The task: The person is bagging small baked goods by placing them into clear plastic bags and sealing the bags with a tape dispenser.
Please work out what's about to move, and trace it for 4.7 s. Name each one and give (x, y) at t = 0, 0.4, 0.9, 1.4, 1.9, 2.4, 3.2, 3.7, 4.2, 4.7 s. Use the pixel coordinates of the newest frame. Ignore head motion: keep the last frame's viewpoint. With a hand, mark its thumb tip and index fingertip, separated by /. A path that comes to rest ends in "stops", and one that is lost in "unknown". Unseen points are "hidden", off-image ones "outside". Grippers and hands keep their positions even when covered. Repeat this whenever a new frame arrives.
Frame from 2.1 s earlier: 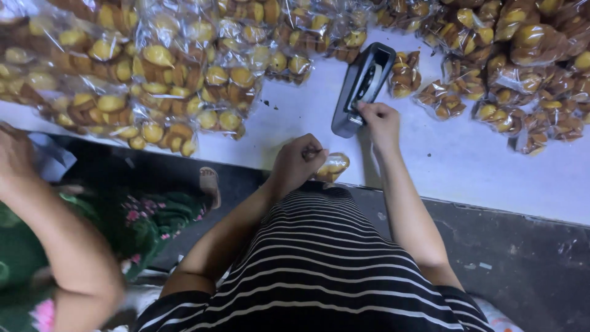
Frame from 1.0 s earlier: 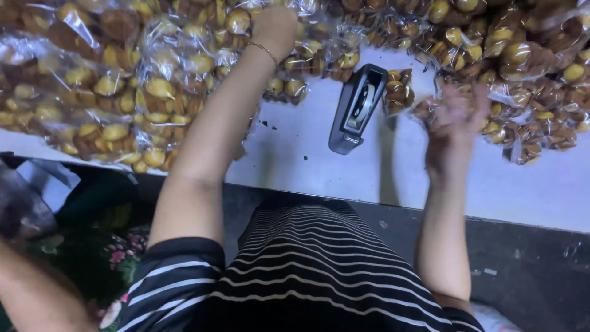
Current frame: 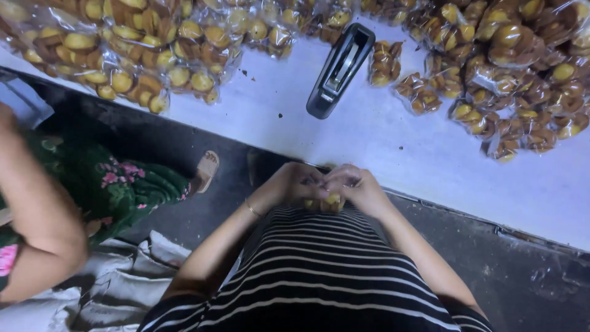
clear bag of small cakes: (324, 199) (316, 179) (300, 161) (302, 131) (345, 156) hidden hidden hidden hidden hidden
clear bag of small cakes: hidden hidden hidden hidden hidden hidden (273, 144) (300, 156) (334, 187) (340, 201)
left hand: (329, 194)/(324, 182) (315, 176)/(317, 172) (302, 144)/(300, 142) (298, 118)/(295, 116) (340, 157)/(337, 157) (256, 23)/(265, 7) (271, 108)/(274, 121) (307, 124)/(304, 125) (330, 173)/(335, 165) (343, 198)/(337, 189)
right hand: (328, 186)/(325, 177) (320, 172)/(327, 155) (309, 145)/(306, 158) (329, 107)/(331, 113) (346, 144)/(348, 132) (502, 115)/(496, 87) (286, 127)/(292, 129) (313, 151)/(315, 147) (349, 158)/(349, 149) (340, 176)/(340, 172)

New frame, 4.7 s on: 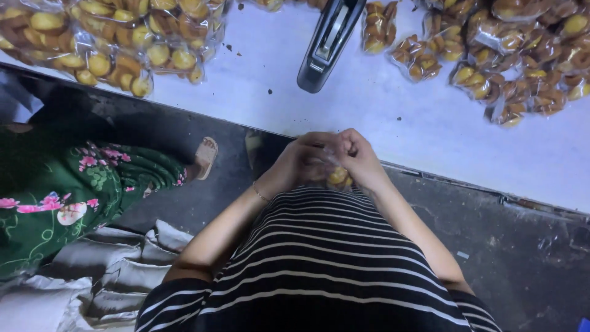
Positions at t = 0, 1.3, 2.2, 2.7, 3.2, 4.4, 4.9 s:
clear bag of small cakes: (336, 174) (287, 102) (333, 138) hidden hidden hidden hidden
clear bag of small cakes: hidden hidden hidden hidden hidden (310, 158) (328, 177)
left hand: (338, 170)/(332, 161) (288, 87)/(280, 86) (328, 118)/(328, 113) (179, 87)/(172, 71) outside (326, 137)/(324, 137) (331, 166)/(330, 159)
right hand: (336, 149)/(336, 144) (337, 61)/(345, 65) (333, 136)/(336, 121) (369, 74)/(405, 45) (187, 34)/(181, 21) (322, 151)/(321, 151) (337, 161)/(338, 149)

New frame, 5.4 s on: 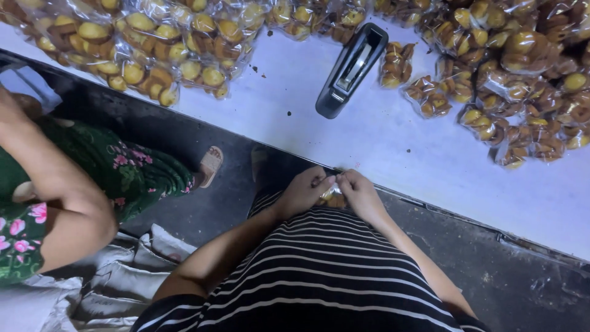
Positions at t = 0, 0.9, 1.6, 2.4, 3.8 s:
clear bag of small cakes: (331, 195) (305, 108) hidden hidden hidden
clear bag of small cakes: hidden hidden hidden (338, 187) (306, 134)
left hand: (333, 179)/(323, 186) (293, 99)/(278, 104) outside (344, 179)/(339, 165) (303, 116)/(294, 117)
right hand: (337, 179)/(340, 190) (303, 109)/(305, 94) (436, 88)/(461, 79) (349, 162)/(347, 155) (336, 116)/(337, 119)

